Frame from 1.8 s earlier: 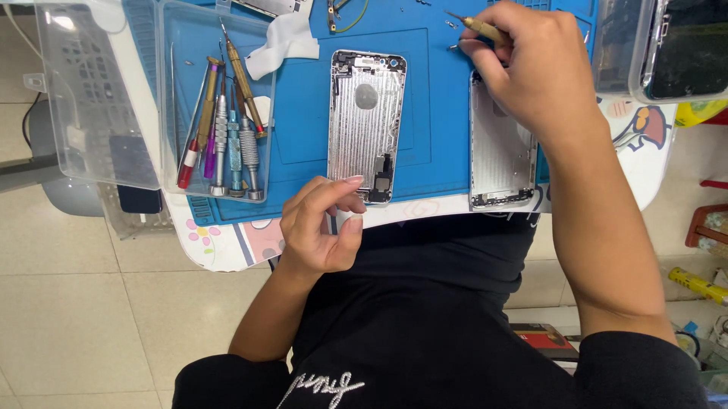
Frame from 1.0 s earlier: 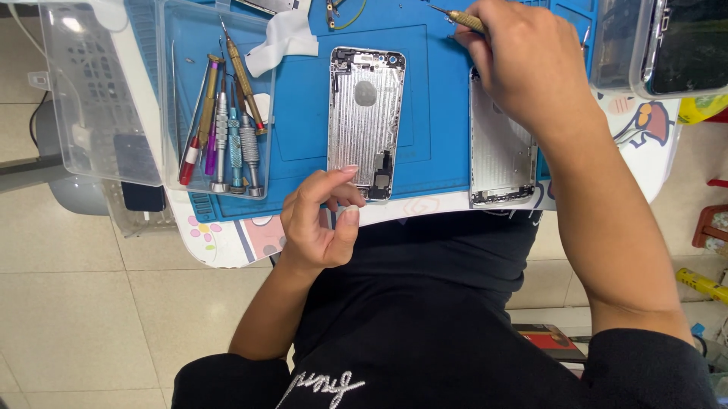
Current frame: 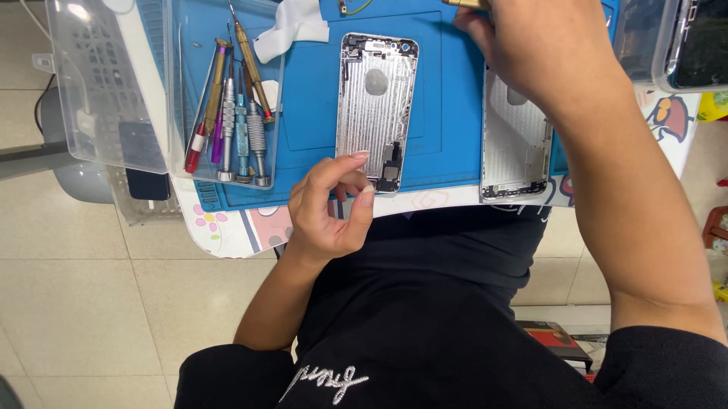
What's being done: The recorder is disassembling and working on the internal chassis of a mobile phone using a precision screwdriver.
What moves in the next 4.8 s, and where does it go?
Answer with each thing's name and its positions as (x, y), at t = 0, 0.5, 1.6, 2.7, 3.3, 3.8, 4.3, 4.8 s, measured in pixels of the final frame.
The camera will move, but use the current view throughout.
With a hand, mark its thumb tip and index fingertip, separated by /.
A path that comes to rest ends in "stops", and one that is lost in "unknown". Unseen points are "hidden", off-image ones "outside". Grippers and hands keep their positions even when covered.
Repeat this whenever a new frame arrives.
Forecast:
silver phone chassis with black components: (375, 114) (375, 114) (375, 114) (375, 114) (373, 131) (336, 175) (415, 209) (419, 215)
dark brass screwdriver with blue collar: (469, 3) outside (387, 168) (457, 145) (497, 154) (494, 99) (554, 158) (445, 201)
left hand: (368, 186)/(357, 153) (368, 188)/(358, 155) (383, 212)/(370, 192) (402, 180)/(362, 123) (382, 175)/(313, 97) (355, 252)/(314, 129) (366, 200)/(396, 145) (376, 181)/(421, 166)
right hand: (474, 24)/(480, 11) (496, 24)/(510, 5) (379, 196)/(371, 201) (428, 159)/(421, 158) (463, 153)/(460, 151) (458, 99)/(454, 100) (511, 155)/(512, 155) (442, 203)/(432, 186)

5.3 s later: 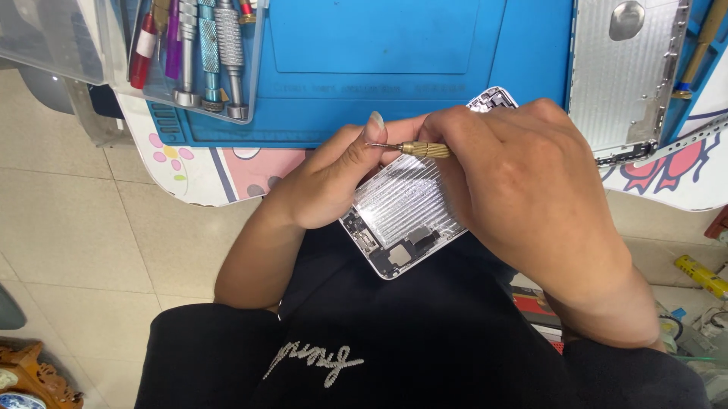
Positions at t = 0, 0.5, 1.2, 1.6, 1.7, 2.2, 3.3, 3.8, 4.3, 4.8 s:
silver phone chassis with black components: (430, 184) (433, 180) (451, 182) (462, 182) (463, 181) (468, 182) (481, 182) (481, 183) (475, 185) (472, 185)
dark brass screwdriver with blue collar: (428, 150) (419, 153) (687, 135) (623, 118) (625, 112) (629, 115) (640, 122) (642, 113) (629, 119) (625, 120)
left hand: (375, 120)/(451, 123) (380, 116)/(451, 114) (411, 154)/(449, 116) (424, 175)/(456, 114) (427, 171)/(459, 111) (428, 161)/(451, 117) (425, 154)/(453, 115) (414, 158)/(450, 122) (416, 153)/(446, 126) (419, 156)/(443, 127)
right hand: (441, 152)/(441, 143) (452, 150)/(443, 143) (592, 149)/(596, 154) (581, 177)/(568, 133) (585, 181)/(569, 128) (577, 190)/(571, 129) (587, 195)/(578, 133) (593, 192)/(578, 129) (578, 195)/(569, 133) (570, 197)/(568, 135)

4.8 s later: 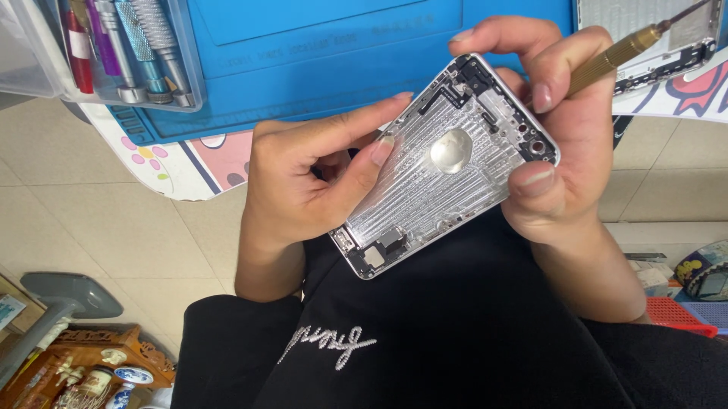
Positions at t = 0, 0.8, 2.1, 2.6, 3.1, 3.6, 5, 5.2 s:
silver phone chassis with black components: (431, 169) (429, 167) (403, 194) stops
dark brass screwdriver with blue collar: (612, 59) (603, 54) outside stops
left hand: (378, 141)/(394, 104) (374, 135)/(393, 100) (359, 148)/(389, 111) stops
right hand: (526, 180)/(544, 89) (523, 175)/(537, 83) outside outside outside outside outside outside

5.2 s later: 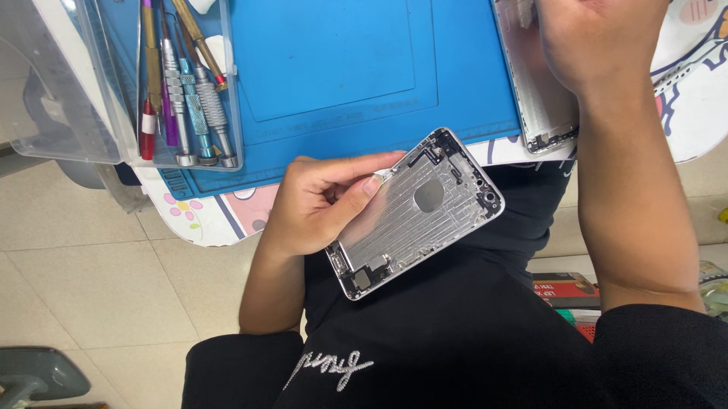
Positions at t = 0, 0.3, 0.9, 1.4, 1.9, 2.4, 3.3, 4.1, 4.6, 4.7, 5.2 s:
silver phone chassis with black components: (408, 215) (408, 215) (411, 210) (416, 198) (397, 113) (397, 118) (385, 124) stops
shiny gold screwdriver with black collar: hidden hidden (534, 144) (552, 141) (586, 161) (534, 182) (530, 178) (493, 159) (476, 147) stops
left hand: (371, 182)/(393, 157) (371, 183)/(392, 158) (374, 178)/(394, 154) (375, 177)/(390, 146) (356, 102)/(363, 79) (361, 103)/(369, 76) (355, 106)/(358, 81) (352, 157)/(334, 131) (400, 176)/(379, 154) (398, 173)/(380, 155) (395, 169)/(381, 160)
right hand: outside/(562, 7) (553, 1)/(543, 13) (502, 120)/(490, 105) (517, 124)/(523, 106) (559, 144)/(581, 118) (507, 166)/(521, 135) (499, 165)/(514, 139) (457, 155)/(456, 146) (448, 148)/(438, 146) (444, 149)/(436, 148) (442, 152)/(432, 149)

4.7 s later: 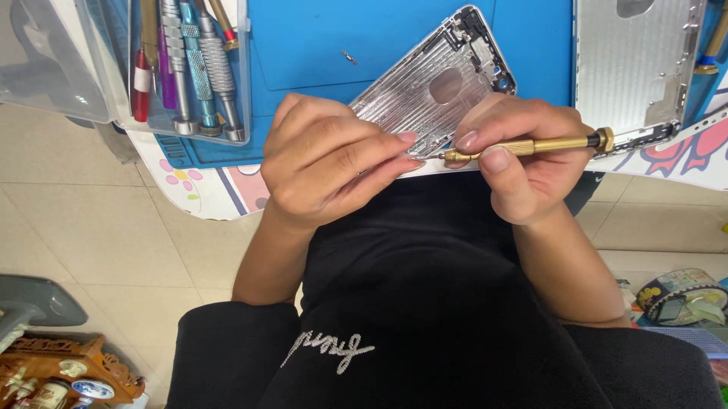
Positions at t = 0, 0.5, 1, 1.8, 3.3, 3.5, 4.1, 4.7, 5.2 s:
shiny gold screwdriver with black collar: (523, 148) (522, 146) (524, 146) (523, 149) (538, 140) (537, 137) (522, 129) (518, 122) (501, 135)
tiny metal bracket: (349, 57) (349, 57) (349, 57) (349, 57) (349, 57) (349, 57) (329, 46) (373, 98) (389, 152)
left hand: (424, 163)/(406, 141) (421, 157)/(407, 147) (422, 156)/(411, 149) (419, 158)/(411, 149) (380, 168)/(357, 129) (332, 71)/(319, 48) (326, 50)/(314, 46) (354, 97)/(350, 87) (382, 159)/(374, 148)
right hand: (487, 143)/(475, 138) (483, 145)/(469, 138) (485, 144)/(470, 136) (483, 148)/(472, 140) (502, 143)/(492, 131) (512, 135)/(500, 116) (493, 133)/(471, 97) (502, 122)/(475, 88) (481, 143)/(456, 127)

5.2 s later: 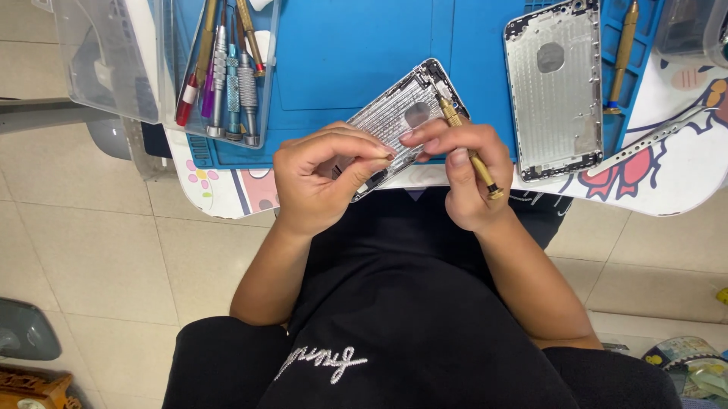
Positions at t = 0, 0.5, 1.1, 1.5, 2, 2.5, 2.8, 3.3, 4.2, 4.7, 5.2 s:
shiny gold screwdriver with black collar: (468, 145) (456, 142) (444, 141) (449, 139) (443, 144) (441, 148) (432, 123) (409, 94) (441, 109) (459, 144) (452, 149)
tiny metal bracket: (390, 157) (394, 163) (392, 169) (389, 170) (391, 171) (389, 170) (391, 143) (378, 102) (384, 106) hidden hidden
left hand: (384, 161)/(380, 151) (384, 166)/(381, 157) (383, 175)/(378, 164) (388, 176)/(378, 162) (387, 178)/(377, 170) (381, 172)/(375, 167) (373, 160)/(361, 142) (369, 126)/(362, 106) (378, 114)/(374, 108) (384, 112)/(380, 105) (386, 114)/(383, 107)
right hand: (454, 149)/(437, 141) (405, 167)/(447, 157) (402, 169)/(439, 155) (411, 163)/(443, 146) (403, 173)/(438, 154) (400, 168)/(433, 158) (402, 140)/(421, 135) (404, 113)/(404, 117) (412, 121)/(418, 104) (437, 130)/(431, 117) (435, 137)/(424, 119)

